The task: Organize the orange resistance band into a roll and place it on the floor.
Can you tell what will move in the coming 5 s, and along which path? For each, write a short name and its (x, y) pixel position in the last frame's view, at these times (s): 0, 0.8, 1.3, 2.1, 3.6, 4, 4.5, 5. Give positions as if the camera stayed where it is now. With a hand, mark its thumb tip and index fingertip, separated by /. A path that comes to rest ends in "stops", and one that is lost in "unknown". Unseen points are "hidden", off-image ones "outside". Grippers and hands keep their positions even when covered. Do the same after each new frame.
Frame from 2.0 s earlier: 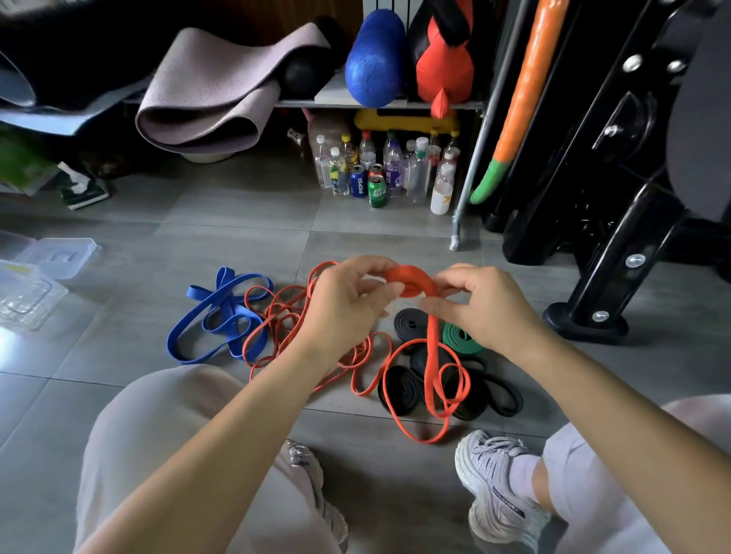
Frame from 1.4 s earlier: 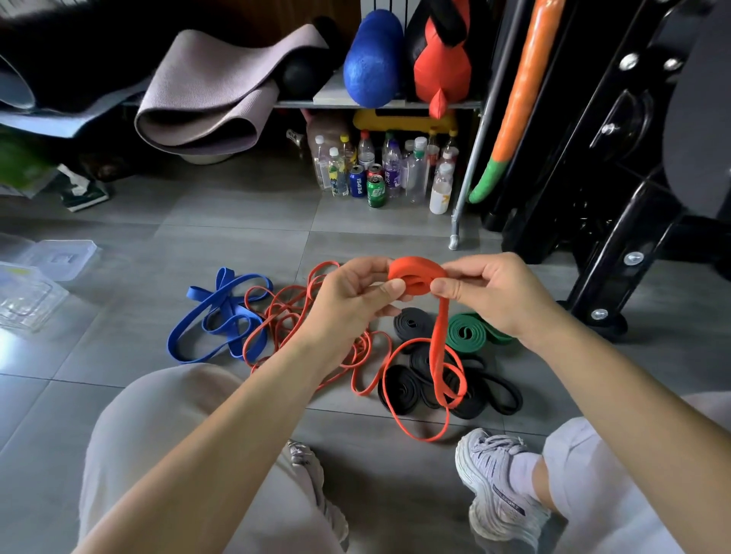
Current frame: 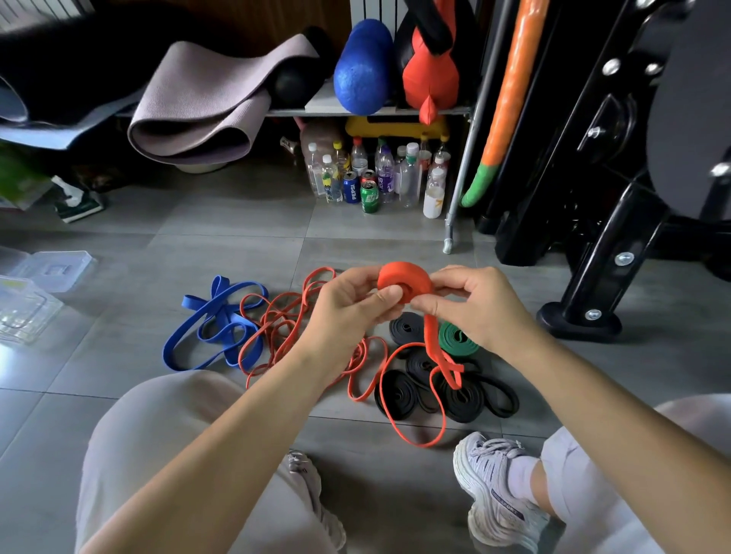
orange resistance band: (404, 279) (405, 271) (414, 292) (410, 257) (390, 267) (391, 257) (403, 261) (399, 262)
left hand: (399, 290)/(401, 274) (391, 281)/(402, 266) (404, 296)/(412, 273) (399, 258)/(425, 228) (382, 270)/(396, 241) (385, 262)/(376, 236) (388, 260)/(407, 220) (387, 263)/(389, 220)
right hand: (404, 303)/(407, 288) (416, 292)/(416, 277) (413, 299)/(409, 287) (411, 264)/(409, 241) (400, 274)/(401, 255) (407, 269)/(403, 249) (412, 264)/(415, 243) (417, 270)/(410, 253)

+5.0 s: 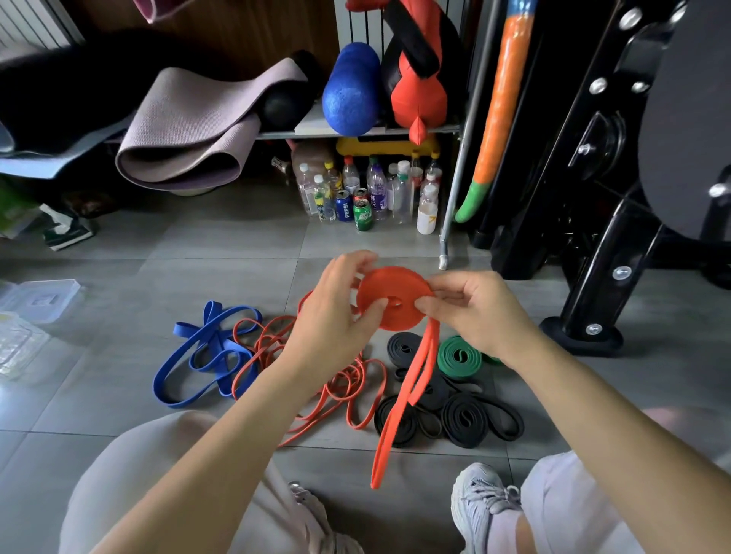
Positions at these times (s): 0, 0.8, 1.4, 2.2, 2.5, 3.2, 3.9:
orange resistance band: (394, 297) (399, 290) (393, 267) (400, 276) (400, 264) (400, 281) (412, 316)
left hand: (381, 298)/(382, 254) (390, 292)/(387, 256) (380, 272)/(367, 236) (383, 281)/(389, 241) (387, 277)/(369, 246) (381, 283)/(390, 243) (385, 330)/(429, 283)
right hand: (413, 304)/(405, 288) (413, 294)/(411, 275) (416, 285)/(416, 266) (425, 290)/(425, 263) (422, 287)/(420, 268) (424, 294)/(421, 268) (423, 314)/(412, 294)

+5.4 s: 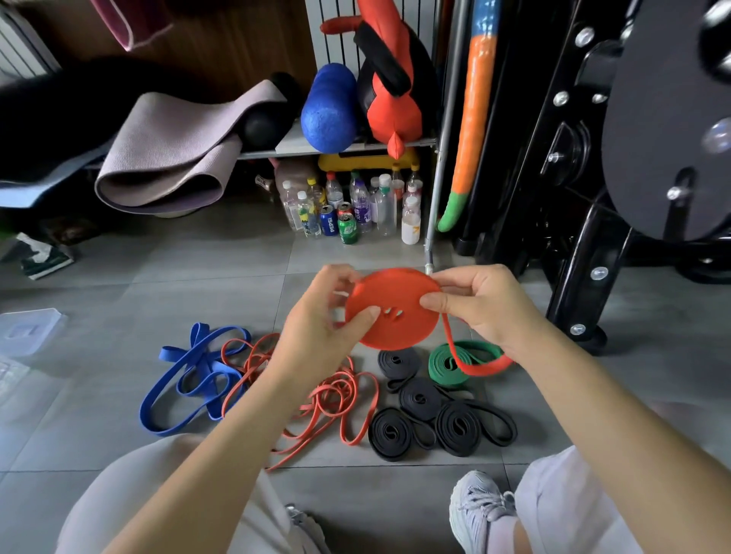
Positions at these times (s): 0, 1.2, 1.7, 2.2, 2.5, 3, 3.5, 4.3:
orange resistance band: (393, 308) (401, 349) (380, 298) (354, 262) (368, 284) (374, 305) (376, 323) (374, 322)
left hand: (378, 307)/(368, 280) (385, 345)/(415, 302) (364, 296)/(365, 251) (343, 257)/(352, 214) (359, 282)/(368, 254) (360, 320)/(354, 313) (371, 339)/(365, 333) (374, 349)/(372, 333)
right hand: (419, 306)/(413, 281) (402, 332)/(393, 312) (430, 276)/(421, 242) (359, 260)/(378, 220) (366, 283)/(388, 260) (373, 307)/(390, 319) (380, 330)/(405, 325) (386, 342)/(387, 329)

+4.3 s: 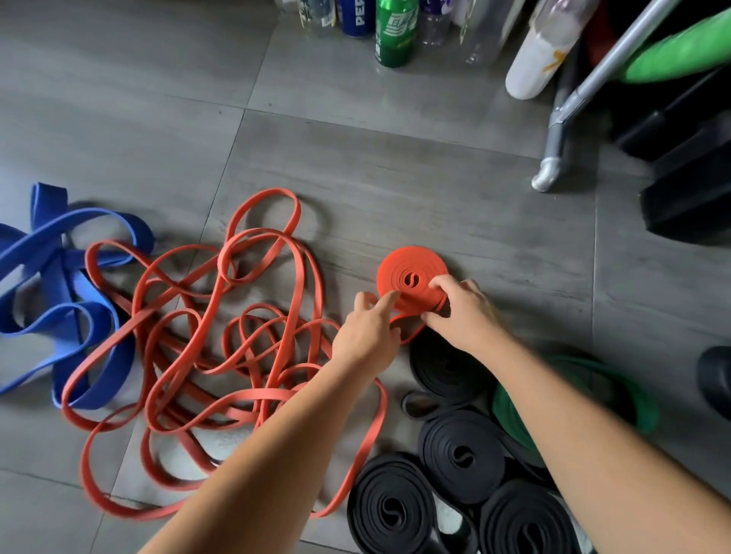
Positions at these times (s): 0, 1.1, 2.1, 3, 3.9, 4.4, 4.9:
orange resistance band: (411, 280) (409, 305) stops
orange resistance band: (228, 354) (228, 369) hidden hidden hidden hidden hidden
left hand: (396, 325)/(397, 287) (156, 434)/(180, 407) unknown
right hand: (423, 315)/(429, 286) (349, 394)/(348, 391) unknown

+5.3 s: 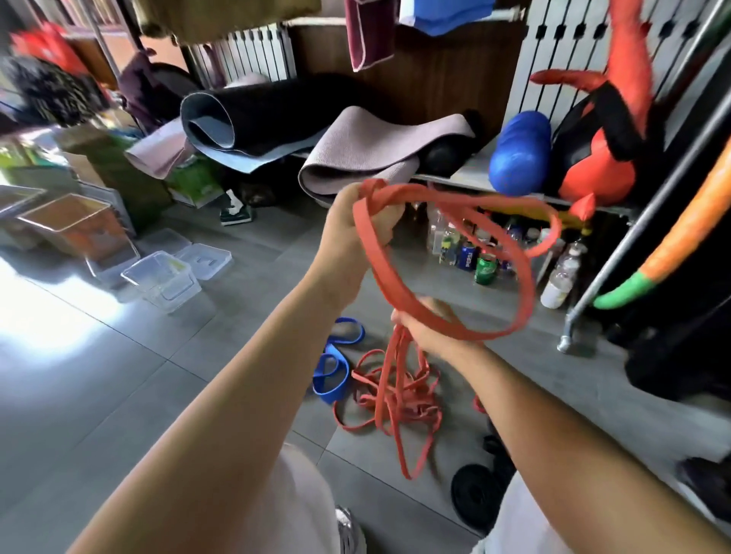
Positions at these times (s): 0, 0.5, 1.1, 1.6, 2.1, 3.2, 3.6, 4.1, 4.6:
orange resistance band: (423, 246) (395, 274) (368, 352) (325, 357) (346, 372) (338, 381) (344, 368) (382, 349) (397, 350)
tangled orange resistance band: (394, 397) (394, 397) (394, 397) (385, 367) (380, 368) (390, 384) (390, 397) stops
left hand: (403, 207)/(392, 201) (362, 259)/(353, 247) (368, 327)/(371, 318) (332, 325)/(327, 326) (335, 357)/(332, 362) (331, 372)/(326, 372) (338, 343)/(330, 350) (375, 348)/(354, 330) (421, 294)/(420, 311)
right hand: (397, 316)/(391, 324) (424, 248)/(415, 238) (430, 386)/(424, 391) (374, 405)/(374, 399) (387, 348)/(379, 339) (400, 292)/(397, 283) (357, 344)/(356, 322) (404, 302)/(398, 306) (435, 290)/(425, 288)

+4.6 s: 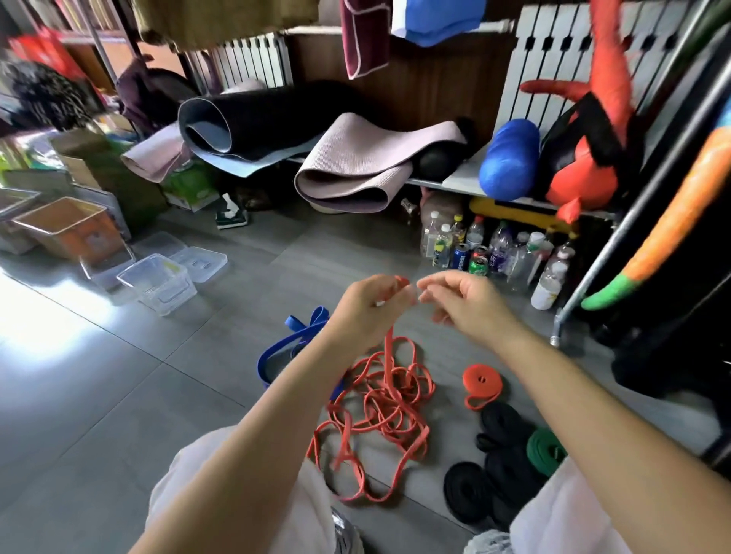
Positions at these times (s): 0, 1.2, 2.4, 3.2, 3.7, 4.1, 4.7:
orange resistance band: (389, 343) (419, 295) (405, 295) (409, 285) (410, 294) (413, 287) (415, 315)
left hand: (412, 290)/(411, 306) (388, 289)/(391, 280) (394, 300)/(402, 289) (403, 290)/(411, 282) (400, 301)/(404, 289) (409, 297)/(412, 286) (408, 317)/(412, 307)
right hand: (426, 287)/(417, 285) (418, 310)/(416, 300) (407, 313)/(403, 294) (410, 305)/(409, 279) (414, 309)/(410, 294) (419, 299)/(417, 285) (415, 320)/(411, 311)

